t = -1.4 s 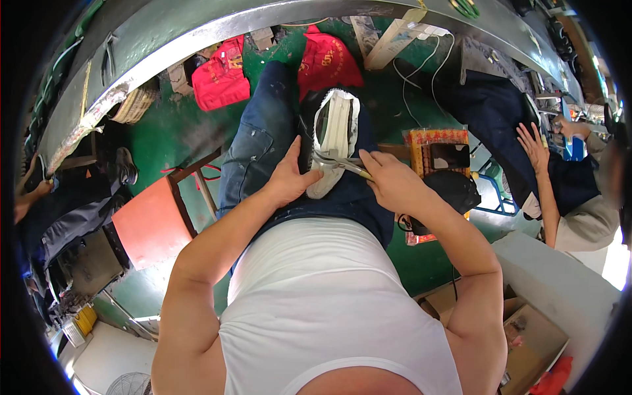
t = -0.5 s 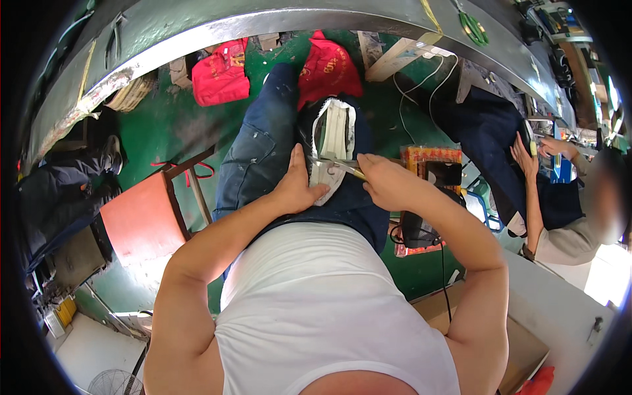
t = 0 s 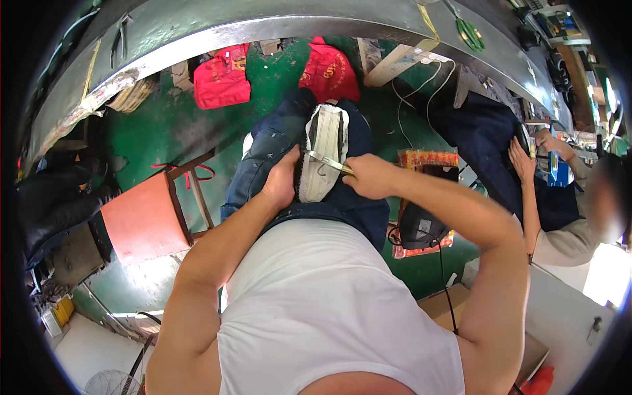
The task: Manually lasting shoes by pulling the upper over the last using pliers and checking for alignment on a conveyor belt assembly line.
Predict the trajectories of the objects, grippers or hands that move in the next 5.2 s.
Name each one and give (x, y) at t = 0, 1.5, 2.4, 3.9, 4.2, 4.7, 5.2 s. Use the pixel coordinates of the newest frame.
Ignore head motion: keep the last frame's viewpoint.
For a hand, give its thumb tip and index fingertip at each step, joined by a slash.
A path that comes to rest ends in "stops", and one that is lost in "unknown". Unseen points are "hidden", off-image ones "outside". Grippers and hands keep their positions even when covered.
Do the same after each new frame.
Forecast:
lasting pliers with yellowish handles: (334, 164) (357, 154) (335, 150) (328, 166) (325, 166) (345, 157) (380, 158)
black ankle boot with white insole: (323, 150) (322, 148) (327, 150) (303, 160) (299, 159) (306, 157) (317, 166)
left hand: (299, 150)/(305, 145) (313, 156)/(314, 130) (318, 168)/(289, 134) (171, 107)/(216, 86) (204, 104)/(222, 98) (279, 183)/(267, 154) (353, 132)/(357, 75)
right hand: (345, 181)/(353, 176) (368, 170)/(373, 169) (345, 161)/(355, 169) (333, 186)/(332, 184) (334, 184)/(332, 184) (347, 179)/(343, 175) (384, 169)/(365, 172)

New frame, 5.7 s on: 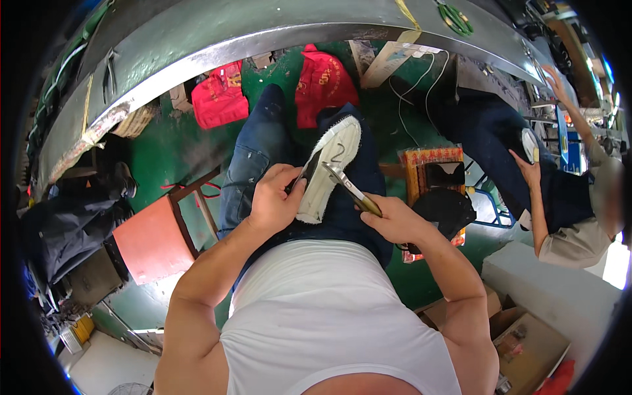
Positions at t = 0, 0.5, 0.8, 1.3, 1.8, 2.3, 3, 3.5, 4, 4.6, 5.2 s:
lasting pliers with yellowish handles: (352, 189) (357, 180) (344, 172) (346, 178) (341, 163) (355, 168) (336, 162) (339, 175) (367, 182) (352, 191) (346, 203)
black ankle boot with white insole: (326, 168) (339, 166) (329, 168) (324, 166) (320, 165) (324, 163) (323, 164) (323, 164) (303, 142) (283, 51) (275, 32)
left hand: (303, 181)/(303, 170) (318, 190)/(319, 185) (304, 163)/(305, 151) (317, 167)/(303, 135) (313, 167)/(297, 133) (315, 168)/(320, 137) (316, 168)/(291, 135) (317, 200)/(298, 147) (291, 127)/(304, 129) (240, 47)/(305, 42) (231, 30)/(285, 29)
right hand: (363, 217)/(357, 205) (378, 208)/(387, 204) (364, 188)/(375, 182) (357, 193)/(361, 189) (344, 182)/(345, 191) (364, 187)/(352, 193) (344, 175)/(351, 174) (346, 201)/(352, 199) (372, 186)/(359, 197) (359, 204)/(369, 202) (354, 216)/(367, 207)

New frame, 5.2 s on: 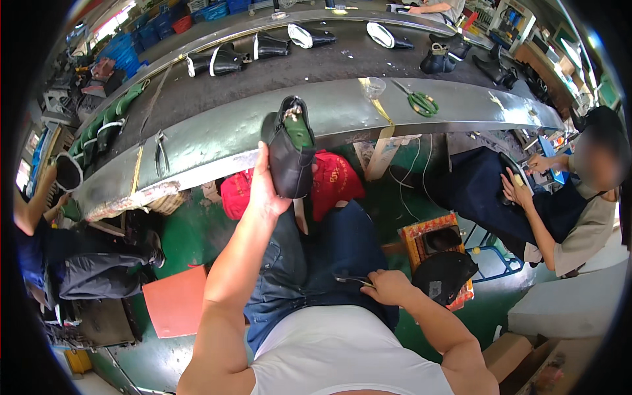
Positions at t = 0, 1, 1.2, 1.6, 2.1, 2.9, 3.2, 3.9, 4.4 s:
lasting pliers with yellowish handles: (355, 280) (313, 55) (312, 53) (319, 40) (380, 206) (370, 241) (358, 256) (335, 242) (331, 251)
black ankle boot with white insole: (290, 148) (249, 75) (256, 76) stops
black ankle boot with white insole: (309, 37) (309, 37) (312, 34) (315, 29) (326, 180) (315, 243) (319, 249) (307, 250) (307, 250)
left hand: (261, 145)/(297, 145) (217, 70)/(221, 75) (204, 85)/(202, 88) (210, 126)/(210, 117) (296, 214)/(269, 173) (322, 209)/(322, 198) (319, 216)/(319, 198) (301, 226)/(304, 209) (304, 228)/(304, 211)
right hand: (363, 290)/(374, 283) (308, 55)/(308, 59) (308, 49)/(308, 51) (313, 42)/(313, 48) (382, 214)/(373, 216) (369, 258)/(364, 257) (359, 274)/(354, 271) (339, 259)/(342, 265) (341, 270)/(345, 265)

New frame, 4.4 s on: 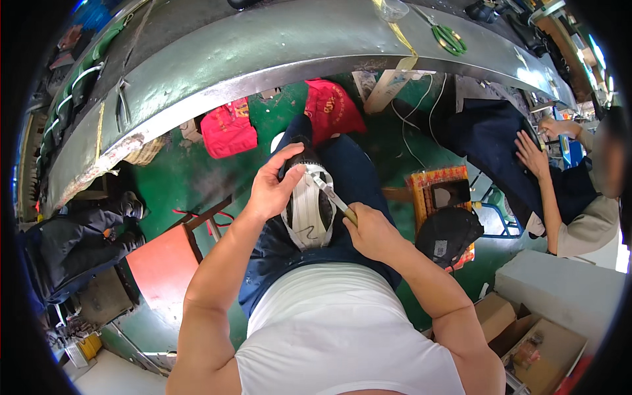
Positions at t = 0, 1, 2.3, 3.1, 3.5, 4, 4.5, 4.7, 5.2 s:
lasting pliers with yellowish handles: (334, 197) (388, 178) (366, 197) (368, 204) (372, 199) (364, 209) (367, 204) (369, 186) (366, 195)
black ankle boot with white insole: (308, 202) (348, 182) (352, 189) (346, 195) (346, 194) (340, 162) (346, 166) (345, 174) (348, 180)
left hand: (302, 169)/(302, 149) (328, 233)/(322, 177) (333, 185)/(332, 175) (334, 206)/(330, 204) (330, 189)/(327, 176) (339, 209)/(318, 172) (341, 208)/(317, 166) (338, 206)/(313, 165) (332, 196)/(338, 165)
right hand: (346, 222)/(350, 215) (393, 181)/(376, 187) (374, 221)/(373, 225) (390, 222)/(386, 207) (396, 222)/(408, 217) (377, 210)/(369, 195) (390, 216)/(377, 197) (390, 190)/(382, 168) (371, 208)/(363, 217)

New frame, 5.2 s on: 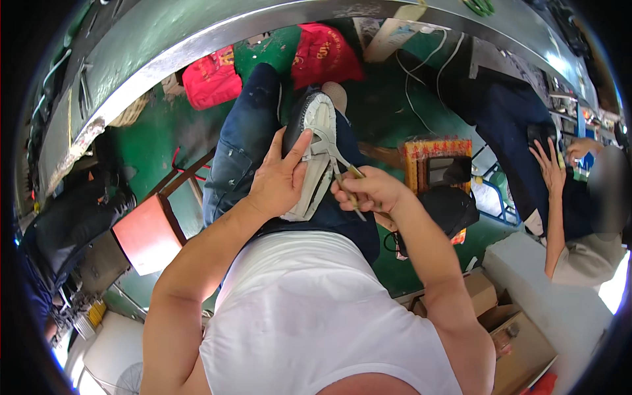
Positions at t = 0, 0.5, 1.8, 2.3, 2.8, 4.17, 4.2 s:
lasting pliers with yellowish handles: (341, 166) (332, 114) (332, 196) (346, 164) (349, 183) (317, 174) (316, 173)
left hand: (301, 166)/(308, 130) (303, 162)/(314, 134) (317, 156)/(293, 113) (306, 186)/(283, 143) (305, 133)/(288, 122) (311, 192)/(275, 153) (312, 194)/(274, 153)
right hand: (344, 182)/(336, 190) (341, 135)/(347, 153) (343, 212)/(354, 206) (346, 197)/(346, 202) (353, 199)/(348, 204) (348, 187)/(338, 154) (348, 185)/(338, 152)

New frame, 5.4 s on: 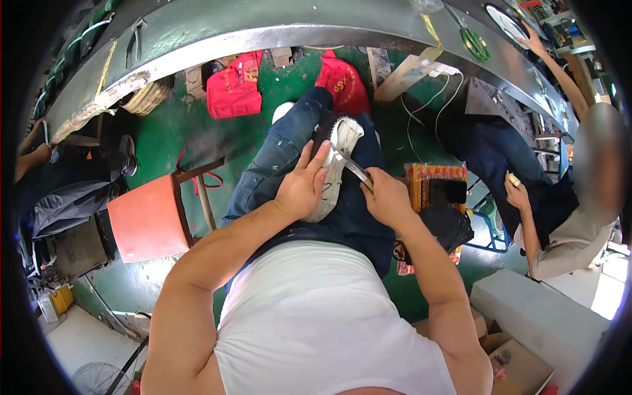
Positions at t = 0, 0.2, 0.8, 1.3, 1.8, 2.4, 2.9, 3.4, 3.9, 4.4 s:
lasting pliers with yellowish handles: (354, 168) (367, 157) (335, 168) (391, 146) (369, 133) (376, 190) (374, 200) (351, 191) (371, 211) (370, 202)
black ankle boot with white insole: (333, 166) (323, 164) (321, 166) (323, 156) (322, 137) (323, 144) (318, 150) stops
left hand: (322, 171)/(323, 142) (316, 166)/(320, 140) (306, 175)/(294, 157) (319, 148)/(311, 144) (295, 120)/(298, 89) (322, 110)/(306, 126) (312, 116)/(295, 129) (309, 111)/(316, 131) (316, 118)/(291, 128) (312, 114)/(301, 130)
right hand: (365, 185)/(369, 176) (369, 187)/(375, 187) (343, 183)/(350, 183) (396, 140)/(375, 156) (360, 166)/(344, 148) (373, 216)/(370, 211) (373, 224)/(366, 220) (353, 214)/(343, 212) (365, 236)/(366, 241) (374, 229)/(372, 214)

